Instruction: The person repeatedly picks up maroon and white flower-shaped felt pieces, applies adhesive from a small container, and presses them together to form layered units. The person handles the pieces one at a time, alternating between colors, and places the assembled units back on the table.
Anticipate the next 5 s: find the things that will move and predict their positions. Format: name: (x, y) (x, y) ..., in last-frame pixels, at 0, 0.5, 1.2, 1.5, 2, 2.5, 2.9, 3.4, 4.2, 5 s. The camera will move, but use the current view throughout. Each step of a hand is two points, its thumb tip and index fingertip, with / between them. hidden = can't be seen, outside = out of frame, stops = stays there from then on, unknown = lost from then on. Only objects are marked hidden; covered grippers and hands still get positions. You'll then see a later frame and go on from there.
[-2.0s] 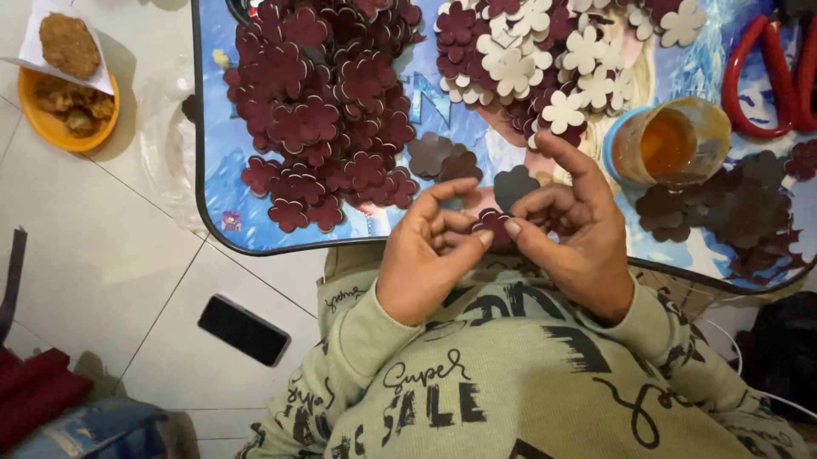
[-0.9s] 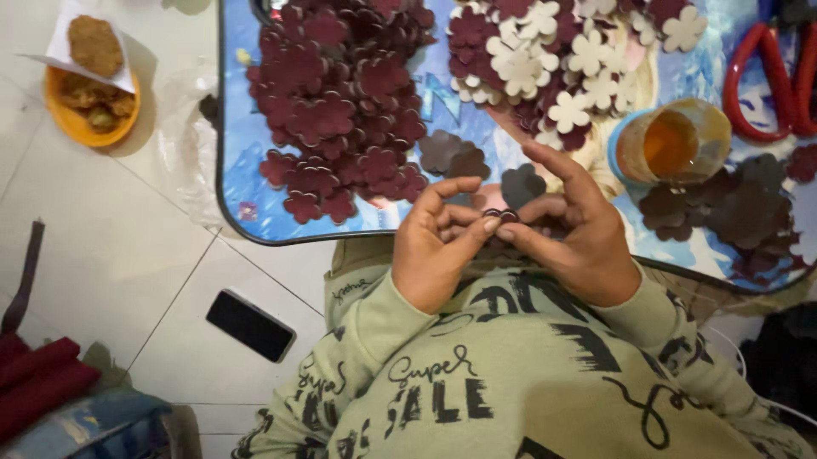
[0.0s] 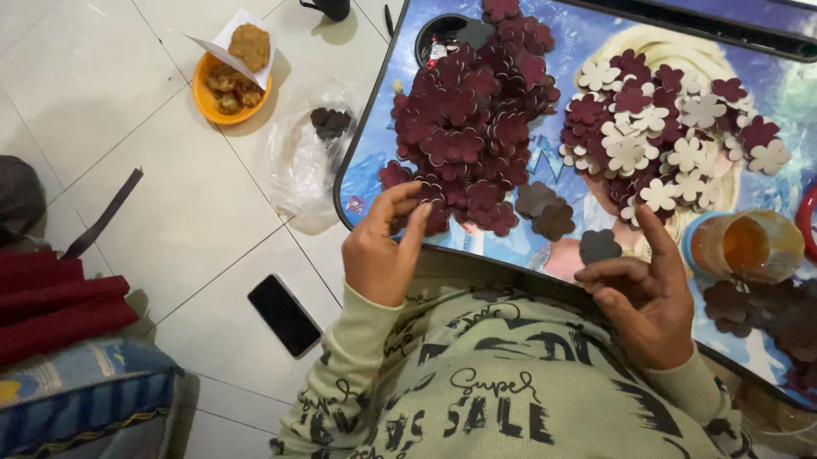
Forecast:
small maroon and white flower piece: (659, 195) (659, 195) (659, 195) (659, 195) (648, 207) (637, 218) (629, 227) (621, 279) (608, 285) (581, 338)
left hand: (428, 207)/(415, 184) (467, 226)/(445, 184) (449, 225)/(436, 186) (477, 214)/(472, 191) (646, 205)/(660, 172) (638, 212)/(645, 193) (607, 231)/(609, 194) (588, 274)/(594, 217) (582, 271)/(581, 210) (565, 322)/(556, 309)
right hand: (599, 292)/(647, 213) (597, 290)/(643, 214) (605, 295)/(648, 223) (684, 320)/(732, 262) (678, 270)/(735, 249) (680, 284)/(741, 269) (673, 300)/(730, 299) (648, 317)/(627, 285) (645, 318)/(633, 290) (601, 344)/(649, 285)

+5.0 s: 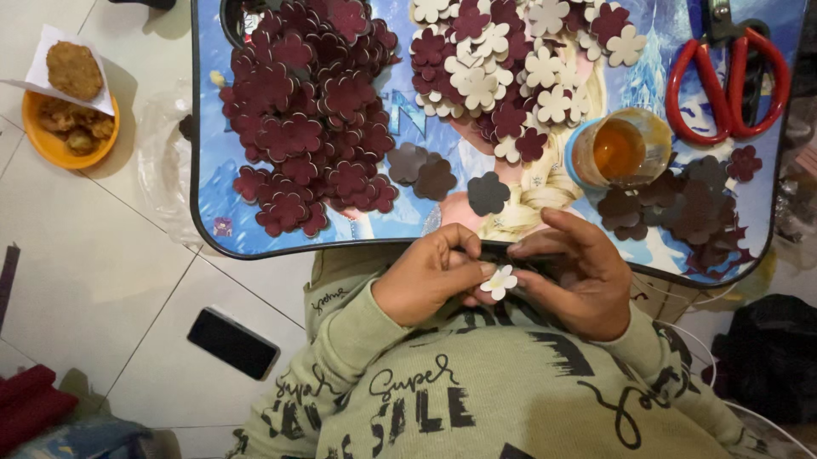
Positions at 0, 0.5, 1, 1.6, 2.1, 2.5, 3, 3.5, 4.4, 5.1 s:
small maroon and white flower piece: (499, 282) (522, 256) (524, 248) (505, 259) (488, 240) (486, 243) (483, 234) stops
dark flower backing piece: (488, 194) (488, 194) (491, 193) (470, 219) (481, 232) (482, 241) (481, 233) hidden hidden hidden
left hand: (486, 268)/(476, 258) (501, 222)/(494, 197) (484, 198)/(480, 186) (454, 211)/(472, 193) (457, 227)/(481, 207) (457, 231)/(467, 187) (476, 247)/(462, 180) (470, 241)/(457, 180) (468, 236)/(446, 174) (464, 234)/(439, 171)
right hand: (521, 280)/(548, 211) (546, 267)/(581, 201) (547, 257)/(587, 189) (526, 259)/(537, 180) (510, 241)/(522, 169) (507, 244)/(508, 171) (500, 239)/(509, 170) stops

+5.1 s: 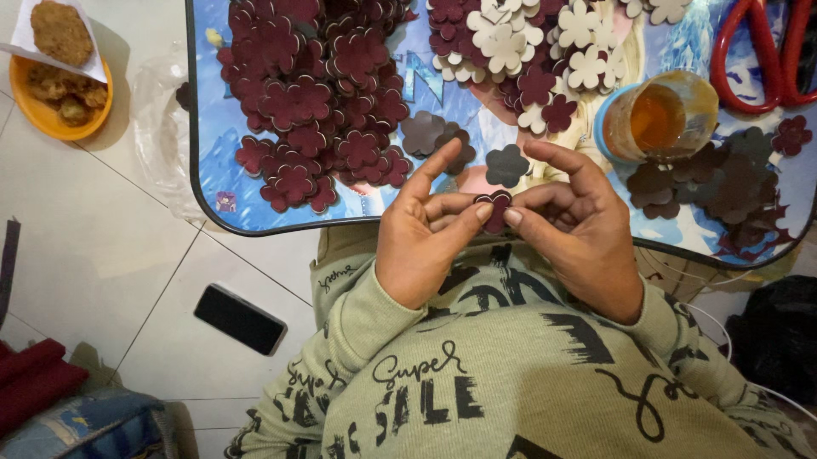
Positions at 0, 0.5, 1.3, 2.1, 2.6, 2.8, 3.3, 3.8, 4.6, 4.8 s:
small maroon and white flower piece: (494, 212) (494, 211) (498, 210) (501, 211) (505, 205) (499, 202) (500, 204) (501, 193) (498, 203) (520, 206)
left hand: (481, 212)/(454, 144) (483, 212)/(451, 145) (487, 215)/(460, 147) (487, 219)/(469, 156) (487, 216)/(469, 155) (486, 213)/(467, 154) (479, 206)/(470, 150) (474, 202)/(461, 147) (472, 195)/(450, 140) (457, 190)/(430, 136)
right hand: (514, 217)/(528, 146) (514, 215)/(529, 145) (517, 209)/(541, 139) (516, 217)/(531, 143) (516, 215)/(536, 144) (515, 217)/(550, 138) (509, 214)/(545, 151) (511, 208)/(558, 142) (521, 208)/(565, 147) (544, 214)/(592, 145)

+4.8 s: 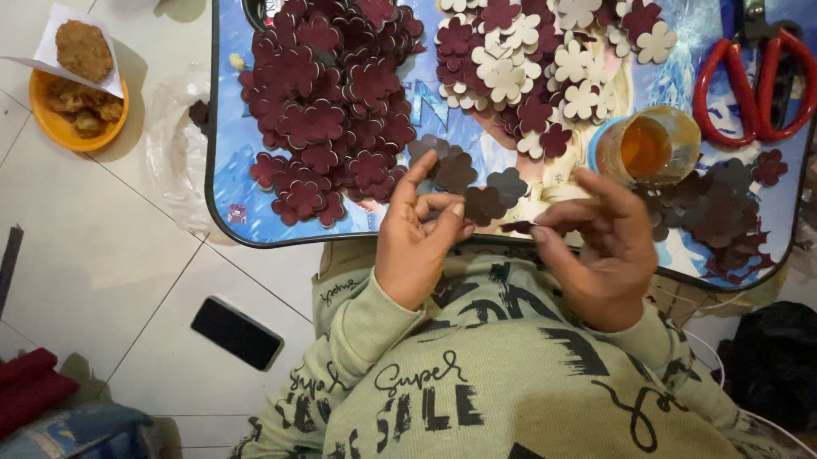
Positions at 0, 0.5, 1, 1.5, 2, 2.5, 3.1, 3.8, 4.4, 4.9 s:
small maroon and white flower piece: (518, 227) (506, 246) (512, 219) (503, 240) (502, 244) (500, 238) (492, 239) (494, 243) (492, 232) (498, 243)
dark flower backing piece: (483, 205) (496, 235) (501, 212) (494, 231) (495, 237) hidden hidden hidden hidden hidden
left hand: (458, 210)/(433, 157) (474, 232)/(452, 151) (479, 223)/(450, 151) (472, 233)/(441, 159) (476, 234)/(447, 161) (489, 249)/(443, 162) (482, 245)/(435, 160) (483, 245)/(437, 161) (479, 238)/(431, 159) (488, 251)/(458, 167)
right hand: (541, 235)/(587, 172) (530, 243)/(538, 174) (536, 218)/(542, 162) (526, 238)/(542, 167) (522, 237)/(537, 167) (520, 235)/(536, 166) (523, 241)/(533, 167) (513, 241)/(529, 169) (512, 250)/(524, 175) (526, 239)/(558, 162)

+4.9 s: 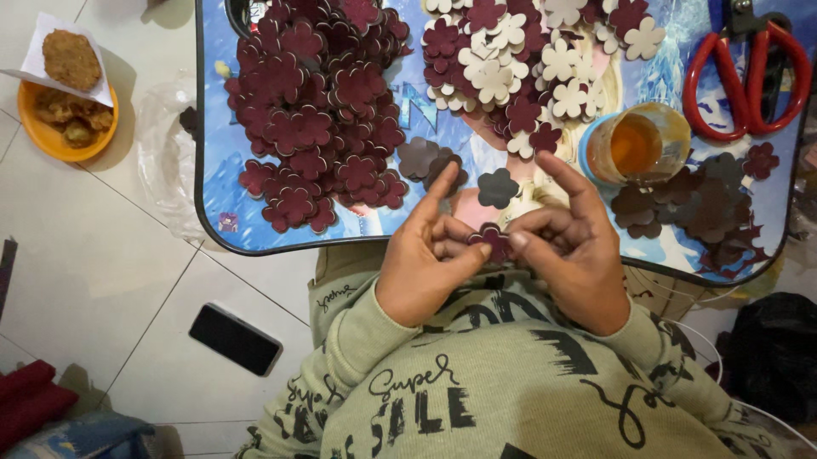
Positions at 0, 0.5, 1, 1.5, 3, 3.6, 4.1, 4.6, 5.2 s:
small maroon and white flower piece: (492, 244) (488, 240) (487, 239) (490, 234) (495, 231) (492, 230) (489, 222) (487, 224) (490, 234)
left hand: (482, 252)/(450, 169) (482, 248)/(452, 166) (477, 232)/(451, 165) (482, 235)/(459, 170) (481, 239)/(452, 165) (482, 224)/(451, 159) (487, 230)/(461, 165) (487, 230)/(462, 166) (483, 244)/(471, 186)
right hand: (520, 239)/(549, 161) (507, 243)/(542, 158) (535, 228)/(558, 152) (497, 252)/(518, 165) (511, 237)/(538, 161) (523, 238)/(545, 160) (511, 237)/(540, 158) (506, 243)/(539, 161) (505, 251)/(524, 168)

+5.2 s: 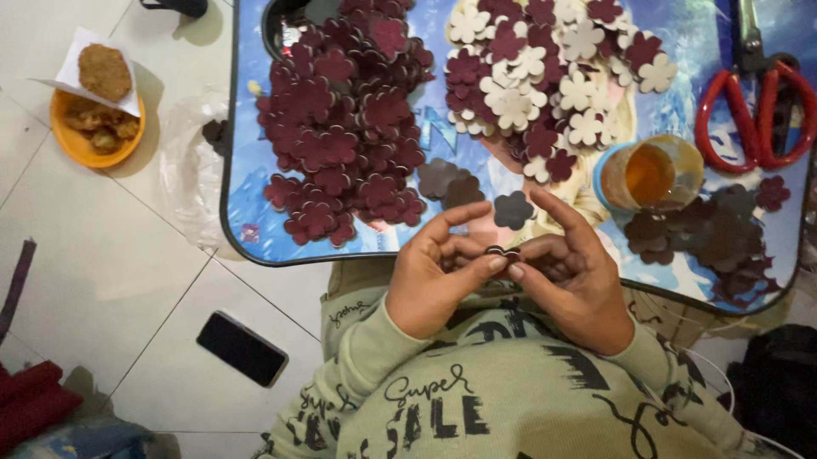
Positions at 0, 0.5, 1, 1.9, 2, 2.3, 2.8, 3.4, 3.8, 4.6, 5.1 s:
small maroon and white flower piece: hidden hidden hidden hidden hidden hidden hidden hidden (565, 113) (534, 169) (546, 200)
left hand: (495, 264)/(484, 207) (492, 272)/(475, 200) (336, 183)/(306, 146) (557, 117)/(566, 69) (556, 115)/(563, 72) (554, 114)/(569, 73) (549, 115)/(568, 74) (554, 111)/(574, 73) (554, 130)/(568, 91) (517, 177)/(529, 138) (530, 208)/(536, 167)
right hand: (516, 272)/(538, 192) (525, 265)/(538, 194) (560, 276)/(553, 223) (622, 227)/(669, 192) (611, 222)/(660, 186) (597, 223)/(645, 178) (588, 223)/(636, 178) (596, 253)/(651, 217) (594, 250)/(646, 215) (586, 232)/(636, 185) (600, 283)/(651, 225)

